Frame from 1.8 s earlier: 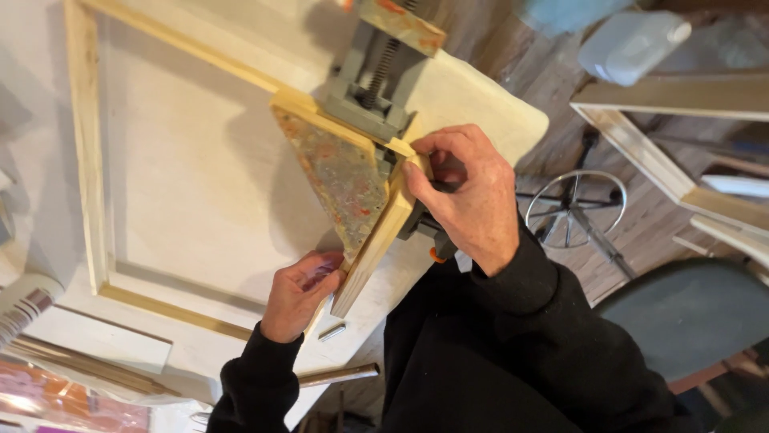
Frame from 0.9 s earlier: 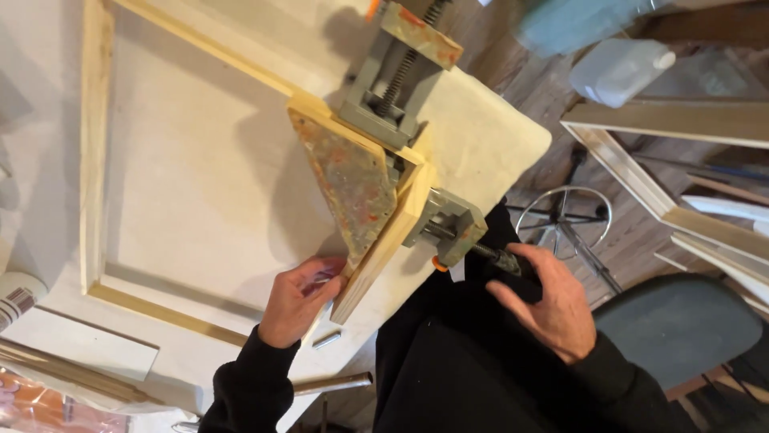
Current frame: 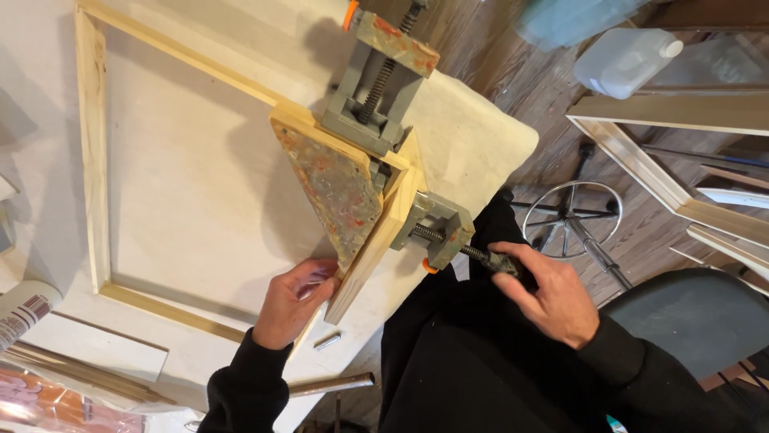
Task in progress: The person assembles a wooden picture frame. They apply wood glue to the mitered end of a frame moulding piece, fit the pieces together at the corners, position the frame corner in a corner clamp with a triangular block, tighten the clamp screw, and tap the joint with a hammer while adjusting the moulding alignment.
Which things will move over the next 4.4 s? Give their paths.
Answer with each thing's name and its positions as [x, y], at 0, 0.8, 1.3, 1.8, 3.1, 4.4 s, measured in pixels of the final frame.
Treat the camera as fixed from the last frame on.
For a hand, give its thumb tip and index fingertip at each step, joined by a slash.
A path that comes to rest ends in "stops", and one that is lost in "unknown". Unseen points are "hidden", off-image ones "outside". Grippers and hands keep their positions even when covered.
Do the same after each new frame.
grey screw clamp with black handle: [440, 235] [425, 224] [425, 224] [425, 224] [425, 224] [407, 247]
wooden frame moulding piece: [370, 248] [361, 248] [359, 251] [345, 251] [316, 327] [331, 304]
left hand: [334, 283]/[340, 265] [319, 285]/[322, 262] [317, 283]/[319, 257] [306, 282]/[306, 257] [387, 266]/[359, 208] [362, 257]/[361, 215]
right hand: [497, 273]/[493, 249] [424, 109]/[448, 93] [465, 149]/[471, 193] [390, 175]/[418, 173] [504, 252]/[513, 243] [464, 290]/[484, 287]

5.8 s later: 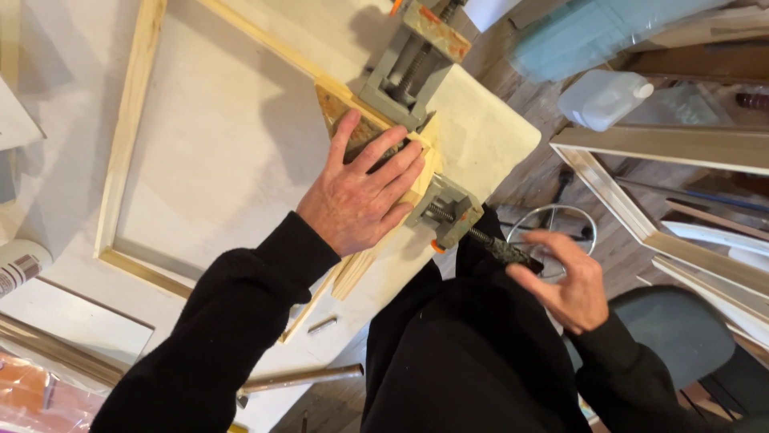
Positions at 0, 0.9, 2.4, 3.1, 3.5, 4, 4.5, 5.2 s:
wooden frame moulding piece: [361, 262] [379, 230] [394, 225] [393, 223] [391, 221] [382, 225] stops
left hand: [414, 205]/[418, 157] [346, 256]/[351, 236] [349, 258]/[357, 238] [352, 255]/[359, 240] [352, 249]/[358, 235] [350, 247]/[357, 229] [349, 244]/[356, 226] [346, 243]/[350, 226]
right hand: [516, 266]/[520, 244] [417, 195]/[423, 156] [430, 196]/[451, 142] [428, 192]/[448, 139] [430, 187]/[452, 133] [422, 142]/[452, 114] [418, 134]/[436, 111] [455, 125]/[467, 147]

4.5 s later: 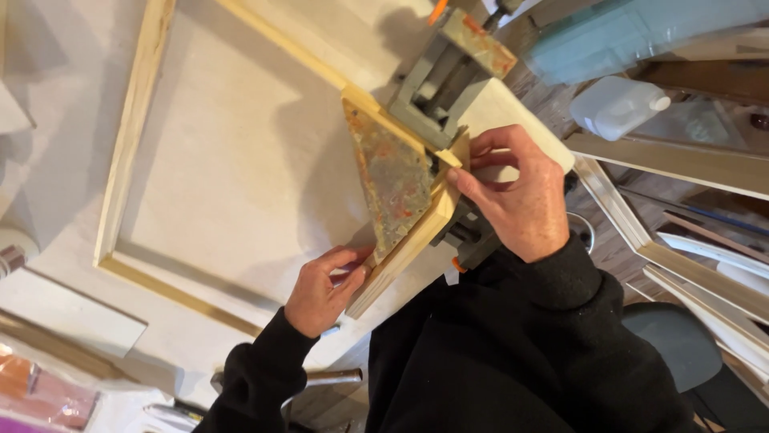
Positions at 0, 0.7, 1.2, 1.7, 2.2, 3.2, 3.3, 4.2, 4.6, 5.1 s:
grey screw clamp with black handle: [469, 235] [469, 235] [469, 235] [469, 235] [469, 235] [469, 235] [469, 235] [447, 245] [454, 246] [448, 243]
wooden frame moulding piece: [399, 253] [402, 246] [403, 250] [395, 247] [393, 243] [394, 244] [397, 244] [386, 246] stops
left hand: [363, 271]/[370, 250] [360, 269]/[364, 250] [358, 269]/[362, 250] [357, 269]/[363, 250] [357, 268]/[360, 263] [358, 274]/[364, 263] [356, 274]/[362, 263] [350, 273]/[356, 261] stops
right hand: [452, 170]/[473, 147] [490, 159]/[499, 182] [460, 164]/[479, 154] [531, 283]/[545, 245] [388, 296]/[403, 248] [395, 285]/[400, 256] [398, 288]/[403, 258] [526, 268]/[503, 296] [519, 299]/[527, 270] [533, 268]/[505, 293]

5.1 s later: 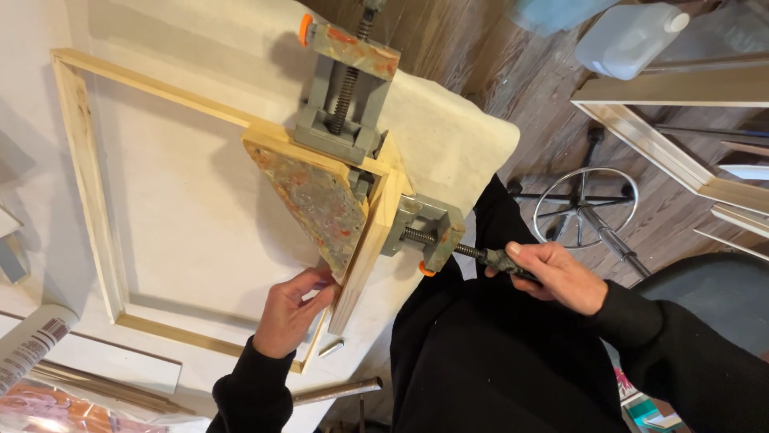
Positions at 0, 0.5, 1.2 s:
grey screw clamp with black handle: [429, 237] [455, 210] [426, 178]
wooden frame moulding piece: [365, 255] [384, 240] [352, 265]
left hand: [331, 289]/[338, 274] [339, 272]/[346, 258] [481, 270]/[467, 231]
right hand: [515, 247]/[494, 277] [505, 263]/[504, 231] [505, 244]/[504, 210]

